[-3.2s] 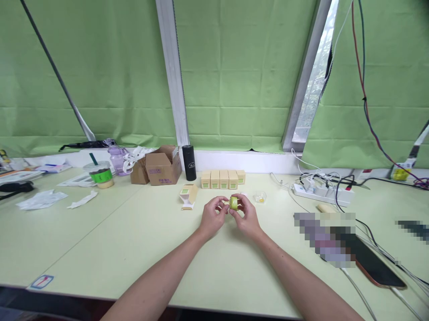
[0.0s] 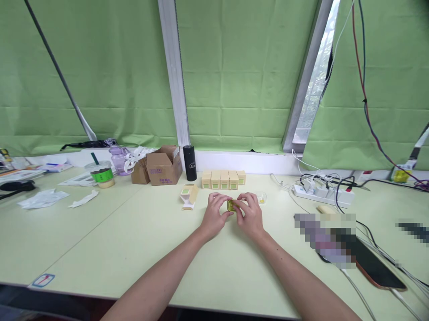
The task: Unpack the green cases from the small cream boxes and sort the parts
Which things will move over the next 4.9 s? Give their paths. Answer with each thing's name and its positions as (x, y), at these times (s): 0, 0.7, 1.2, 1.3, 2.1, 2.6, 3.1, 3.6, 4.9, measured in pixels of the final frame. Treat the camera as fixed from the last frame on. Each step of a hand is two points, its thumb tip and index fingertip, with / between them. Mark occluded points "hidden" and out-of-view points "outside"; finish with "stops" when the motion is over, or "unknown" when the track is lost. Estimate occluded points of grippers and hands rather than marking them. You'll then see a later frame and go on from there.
green case shell: (231, 205) (232, 206) (231, 205) (231, 205) (219, 196) (215, 192) (214, 191) (216, 192) (215, 195)
small yellow insert: hidden hidden hidden hidden (236, 201) (228, 196) stops
left hand: (230, 211)/(233, 200) (231, 211)/(234, 201) (230, 210)/(232, 199) (229, 209)/(232, 199) (219, 202)/(217, 191) (216, 198)/(211, 188) (216, 193)/(212, 190) (212, 193)/(217, 196) (209, 199)/(215, 198)
right hand: (238, 206)/(231, 203) (240, 205)/(234, 207) (238, 205)/(233, 207) (238, 205)/(233, 207) (240, 200)/(235, 202) (231, 195)/(228, 197) (233, 206)/(229, 208) (230, 219)/(227, 222) (230, 219)/(226, 221)

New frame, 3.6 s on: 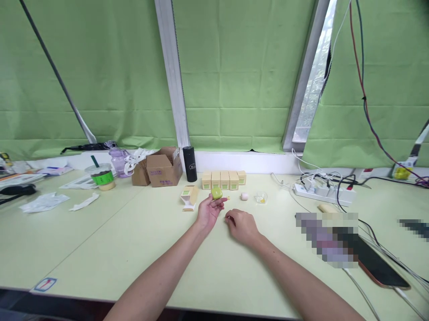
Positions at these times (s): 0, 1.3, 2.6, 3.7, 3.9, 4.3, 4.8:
left hand: (213, 194)/(218, 197) (210, 199)/(216, 199) (212, 197)/(215, 200) (226, 217)/(229, 218) (226, 217)/(229, 218) (227, 218)/(230, 219) (226, 213)/(230, 212)
right hand: (231, 220)/(228, 223) (231, 220)/(227, 222) (231, 220)/(227, 223) (247, 179)/(244, 171) (245, 182)/(241, 170) (245, 182)/(244, 175) (244, 180)/(247, 168)

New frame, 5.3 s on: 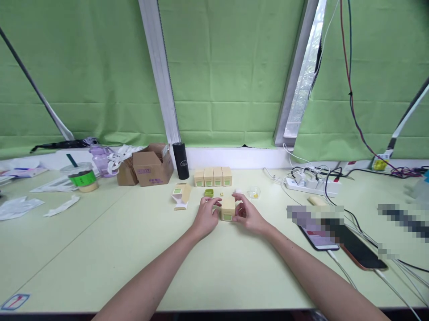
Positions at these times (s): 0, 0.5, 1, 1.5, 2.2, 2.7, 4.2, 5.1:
left hand: (215, 210)/(221, 200) (216, 210)/(221, 204) (213, 209)/(218, 203) (229, 216)/(222, 200) (224, 210)/(224, 197) (221, 209)/(227, 203) (227, 216)/(226, 202) (225, 214)/(228, 196)
right hand: (233, 219)/(232, 198) (238, 212)/(236, 201) (241, 207)/(237, 197) (243, 208)/(237, 197) (240, 202)/(238, 196) (233, 214)/(236, 198) (243, 202)/(242, 194) (248, 209)/(235, 203)

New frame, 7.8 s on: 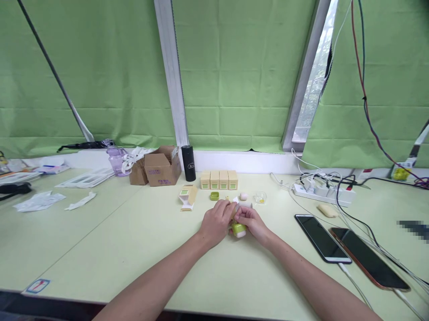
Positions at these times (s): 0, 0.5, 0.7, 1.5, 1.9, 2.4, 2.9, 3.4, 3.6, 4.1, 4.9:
small cream box: (231, 210) (223, 202) (224, 201) (220, 197) (221, 197) (221, 198) (225, 200) (235, 198) stops
green case with clear lid: (239, 229) (242, 214) (242, 216) (240, 207) (240, 208) (238, 214) (239, 218) stops
left hand: (228, 215)/(236, 204) (219, 210)/(222, 193) (221, 209)/(221, 192) (221, 201)/(213, 188) (223, 201)/(214, 188) (220, 199)/(215, 189) (219, 198)/(224, 195) (222, 198)/(227, 193) (230, 205)/(230, 195) (230, 206)/(229, 196) (225, 204)/(227, 195)
right hand: (234, 218)/(239, 220) (250, 218)/(247, 223) (249, 221)/(246, 224) (242, 199)/(240, 201) (243, 199)/(239, 201) (240, 207)/(239, 210) (238, 205)/(236, 203) (241, 201)/(237, 202) (242, 200)/(237, 201) (240, 203)/(237, 206) (243, 200)/(239, 208)

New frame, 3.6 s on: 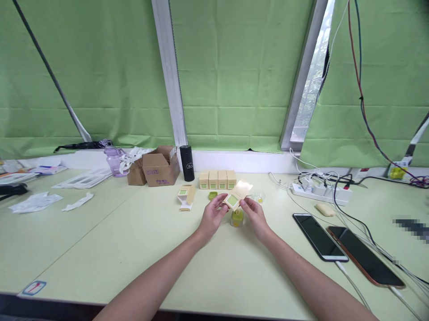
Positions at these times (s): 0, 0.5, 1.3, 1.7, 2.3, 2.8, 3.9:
right hand: (240, 200)/(235, 201) (238, 203)/(235, 205) (241, 200)/(237, 208) (241, 200)/(238, 208) (240, 201)/(236, 206) (234, 206)/(235, 197) (235, 205)/(239, 201)

